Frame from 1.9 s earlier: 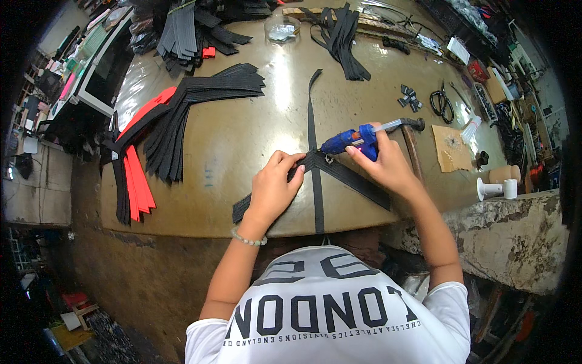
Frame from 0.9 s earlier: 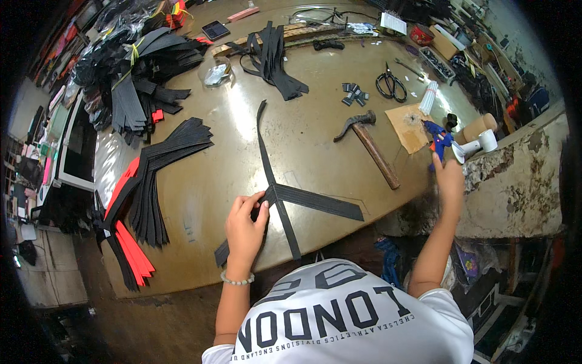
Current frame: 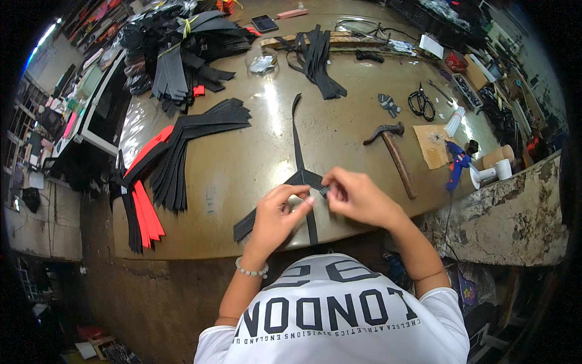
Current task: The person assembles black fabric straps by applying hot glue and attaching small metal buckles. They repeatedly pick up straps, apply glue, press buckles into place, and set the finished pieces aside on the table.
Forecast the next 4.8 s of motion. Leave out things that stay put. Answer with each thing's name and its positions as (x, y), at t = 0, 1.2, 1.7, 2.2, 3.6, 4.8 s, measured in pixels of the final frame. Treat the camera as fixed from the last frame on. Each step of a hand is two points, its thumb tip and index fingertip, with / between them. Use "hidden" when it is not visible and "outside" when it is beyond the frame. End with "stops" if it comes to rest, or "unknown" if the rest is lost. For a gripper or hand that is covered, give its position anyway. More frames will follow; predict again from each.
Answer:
Y-shaped black strap assembly: (303, 177) (302, 176) (305, 180) (312, 184) (306, 182) (301, 183)
small black label: (324, 190) (296, 180) (300, 183) hidden (299, 184) (296, 184)
left hand: (307, 201)/(305, 191) (296, 182)/(293, 174) (300, 184)/(298, 177) (305, 184)/(302, 177) (300, 188)/(297, 181) (287, 186)/(287, 176)
right hand: (333, 196)/(330, 183) (313, 251)/(311, 230) (323, 218)/(312, 193) (321, 211)/(312, 200) (306, 173)/(306, 170) (348, 168)/(348, 152)

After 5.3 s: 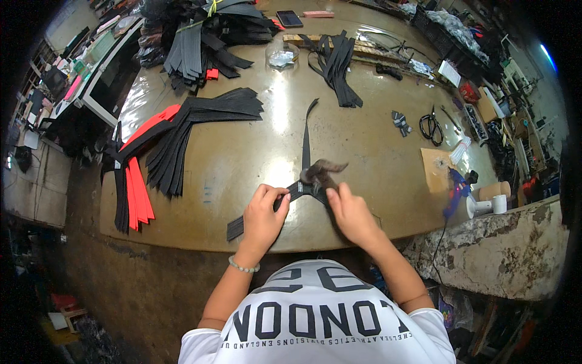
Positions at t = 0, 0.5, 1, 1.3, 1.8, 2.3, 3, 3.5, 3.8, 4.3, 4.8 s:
blue hot glue gun: (459, 187) (459, 187) (459, 187) (459, 187) (459, 187) (459, 187) (459, 187) (459, 187) (459, 187) (462, 181) (345, 172)
wooden-handled claw hammer: (328, 184) (377, 178) (405, 169) stops
Y-shaped black strap assembly: (305, 187) (305, 185) (310, 159) (317, 186) (312, 189) (304, 187) (304, 190) (303, 188) (302, 187) (304, 189) (309, 188)
left hand: (288, 198)/(285, 191) (295, 202)/(286, 193) (311, 178)/(311, 178) (302, 195)/(297, 190) (303, 193)/(296, 192) (300, 194)/(298, 186) (297, 197)/(304, 186) (297, 193)/(305, 182) (297, 192)/(303, 181) (294, 204)/(294, 197) (297, 203)/(299, 196)
right hand: (336, 189)/(344, 193) (376, 186)/(386, 179) (339, 166)/(323, 165) (315, 185)/(315, 189) (324, 193)/(301, 167) (311, 207)/(305, 192) (338, 296)/(311, 279) outside (401, 347)/(393, 342) (454, 175)/(461, 178) (341, 181)/(347, 162)

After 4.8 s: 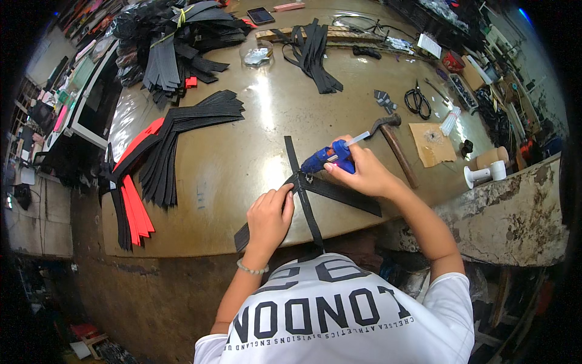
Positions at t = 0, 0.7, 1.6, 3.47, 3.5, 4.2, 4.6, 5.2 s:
blue hot glue gun: (332, 157) (358, 175) (446, 158) stops
small white label: hidden hidden (300, 203) (314, 198) (314, 198) (307, 203) (299, 183) (297, 181)
left hand: (290, 196)/(291, 189) (288, 195)/(287, 187) (308, 209)/(307, 193) (311, 202)/(309, 198) (311, 202)/(309, 198) (302, 205)/(299, 204) (296, 184)/(287, 188) (293, 184)/(281, 181)
right hand: (329, 168)/(333, 147) (370, 181)/(370, 167) (306, 207)/(307, 204) (324, 203)/(317, 195) (324, 203)/(317, 195) (314, 204)/(309, 202) (301, 183)/(313, 189) (301, 184)/(312, 189)

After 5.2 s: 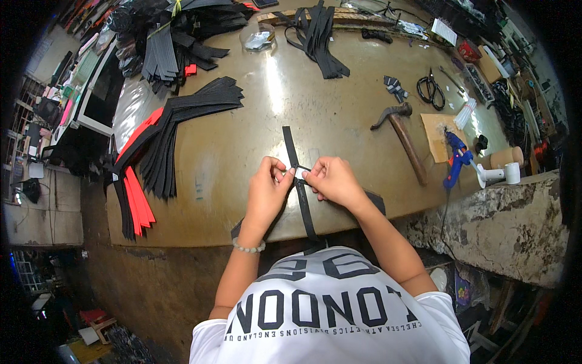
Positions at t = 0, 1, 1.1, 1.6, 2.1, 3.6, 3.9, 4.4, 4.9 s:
wooden-handled claw hammer: (405, 139) (405, 139) (405, 139) (403, 142) (310, 189) (418, 156) (414, 152) stops
Y-shaped black strap assembly: (297, 173) (295, 171) (297, 170) (287, 183) (286, 186) (302, 177) (102, 122) (114, 168) hidden
small white label: (298, 172) hidden hidden (297, 186) (297, 186) (315, 180) hidden hidden hidden
left hand: (293, 175)/(281, 171) (295, 178)/(287, 177) (297, 179)/(288, 179) (288, 189)/(288, 175) (252, 182)/(254, 168) (293, 173)/(298, 164) (93, 142)/(94, 129) (108, 179)/(104, 173) (134, 238)/(131, 237)
right hand: (302, 175)/(314, 180) (307, 171)/(295, 161) (307, 156)/(292, 151) (379, 126)/(391, 114) (309, 206)/(319, 200) (415, 153)/(425, 155) (411, 157)/(420, 160) (483, 85)/(481, 86) (482, 82)/(489, 88)

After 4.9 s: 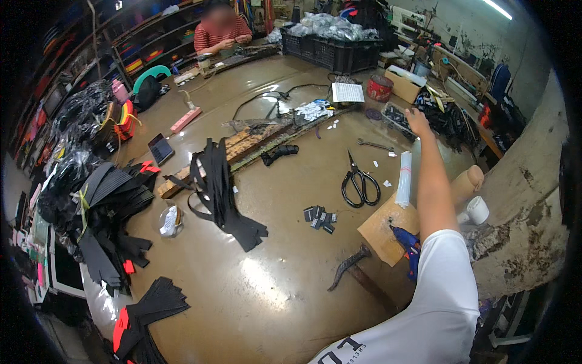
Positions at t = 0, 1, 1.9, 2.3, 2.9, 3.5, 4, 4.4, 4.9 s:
handful of small black labels: hidden (410, 116) (315, 185) (313, 206) (317, 210) stops
narrow black fabric strip: hidden hidden hidden hidden hidden (210, 211) (205, 232) (188, 251) (194, 255)
white handheld fan: (473, 213) (473, 213) (473, 213) (473, 213) (473, 213) (473, 213) (473, 213) (461, 211) (458, 196)
left hand: outside (149, 359)/(142, 356) outside unknown
right hand: (404, 110)/(412, 109) (411, 117)/(409, 113) (308, 180)/(302, 172) (321, 198)/(316, 183) (351, 273)/(349, 265) (345, 282)/(344, 272) (351, 310)/(353, 300) (439, 224)/(450, 217) (452, 197)/(451, 195)

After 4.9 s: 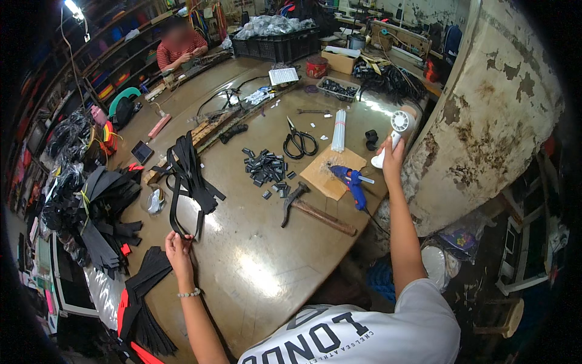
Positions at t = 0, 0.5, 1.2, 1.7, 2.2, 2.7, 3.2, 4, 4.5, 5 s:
white handheld fan: (395, 135) (392, 157) (358, 176) (342, 181) (331, 188) (325, 195) (319, 194) (308, 203) (296, 213) (298, 221)
right hand: (389, 137)/(389, 137) (388, 167)/(375, 150) (350, 188)/(341, 181) (340, 184)/(325, 173) (328, 192)/(319, 186) (322, 198)/(315, 195) (313, 201)/(309, 195) (300, 212)/(298, 199) (292, 222)/(288, 209) (297, 227)/(287, 220)

